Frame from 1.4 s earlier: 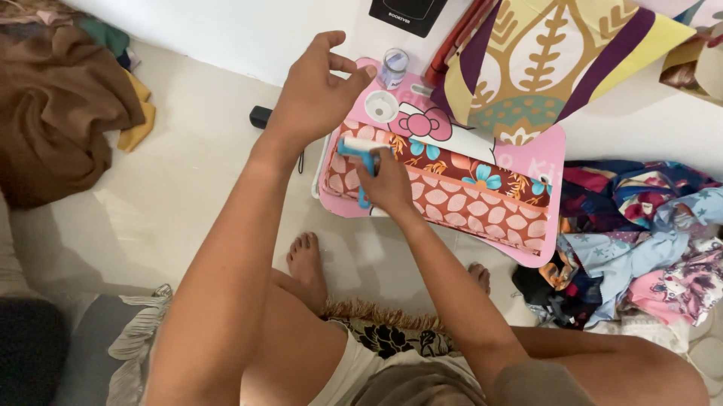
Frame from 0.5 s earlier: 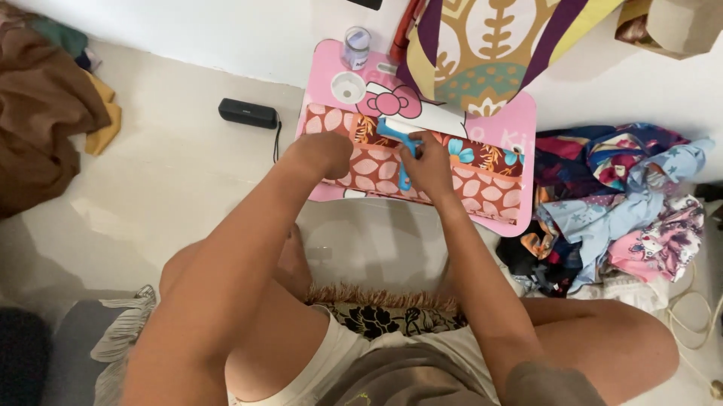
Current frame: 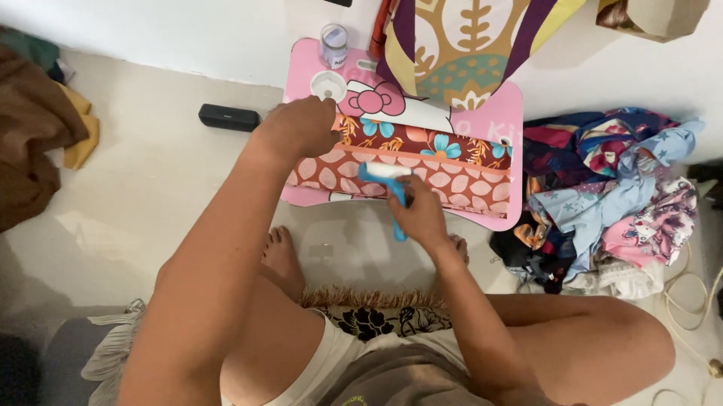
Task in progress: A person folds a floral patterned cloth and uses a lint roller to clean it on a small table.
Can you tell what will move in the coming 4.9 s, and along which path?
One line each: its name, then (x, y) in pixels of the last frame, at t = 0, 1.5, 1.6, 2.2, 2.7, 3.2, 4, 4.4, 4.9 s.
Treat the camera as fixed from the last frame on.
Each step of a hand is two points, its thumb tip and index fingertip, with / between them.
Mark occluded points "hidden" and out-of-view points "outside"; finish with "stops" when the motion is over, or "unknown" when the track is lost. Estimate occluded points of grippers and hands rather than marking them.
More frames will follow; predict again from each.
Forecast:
blue lint roller: (391, 185) (495, 162) (494, 163) (509, 178) (445, 142) (529, 169) (314, 139) (425, 154) (429, 165)
left hand: (334, 132)/(323, 115) (360, 141)/(346, 121) (359, 142)/(346, 124) (349, 146)/(339, 124) (330, 163)/(324, 152) (331, 168)/(328, 151) (384, 229)/(386, 227) (382, 226)/(385, 223) (392, 224)/(393, 221)
right hand: (392, 196)/(396, 182) (497, 180)/(500, 169) (495, 178)/(500, 167) (525, 195)/(525, 179) (465, 152)/(460, 139) (549, 185)/(545, 168) (335, 150)/(330, 135) (453, 166)/(448, 148) (451, 176)/(446, 160)

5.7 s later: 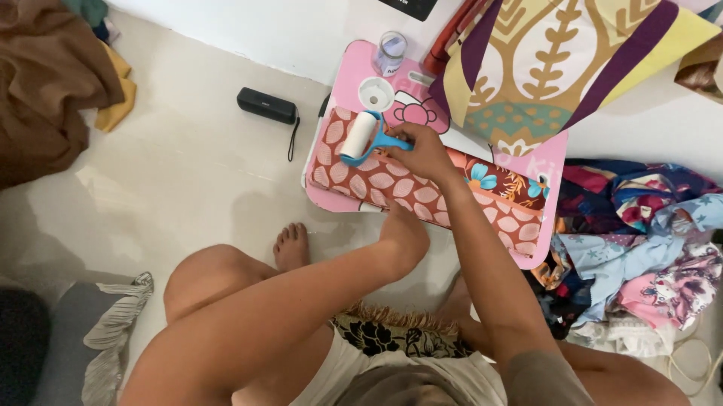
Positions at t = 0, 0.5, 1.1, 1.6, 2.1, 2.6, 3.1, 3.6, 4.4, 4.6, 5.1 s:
blue lint roller: (373, 139) (455, 165) (588, 239) (562, 243) (694, 227) outside outside stops
left hand: (405, 237)/(407, 236) (402, 220)/(398, 216) (373, 206)/(370, 189) (374, 212)/(375, 186) (392, 227)/(410, 176) (385, 221)/(398, 180) (388, 215)/(393, 173) (378, 199)/(380, 188) (377, 205)/(377, 196) (366, 200)/(367, 192) (355, 216)/(351, 193)
right hand: (389, 152)/(386, 136) (471, 178)/(469, 159) (590, 248)/(589, 232) (563, 248)/(560, 234) (673, 241)/(682, 223) outside outside (537, 258)/(541, 249) (538, 251)/(538, 249) (535, 251)/(537, 248) (508, 267)/(524, 248)

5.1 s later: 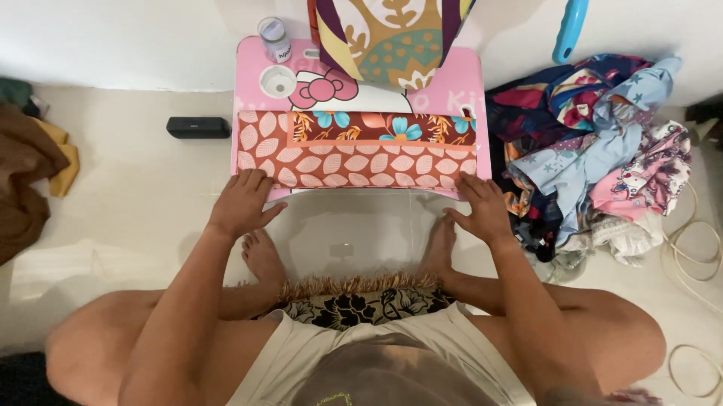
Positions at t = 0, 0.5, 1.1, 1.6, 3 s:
red floral and leaf patterned cloth: (357, 150) (359, 165) (365, 153) (360, 156) (358, 155)
left hand: (281, 201)/(271, 181) (263, 198)/(259, 201) (235, 159)/(237, 149) (247, 119)/(247, 112) (294, 122)/(292, 113)
right hand: (450, 207)/(457, 183) (469, 202)/(466, 199) (504, 164)/(499, 154) (478, 123)/(475, 115) (426, 129)/(429, 120)

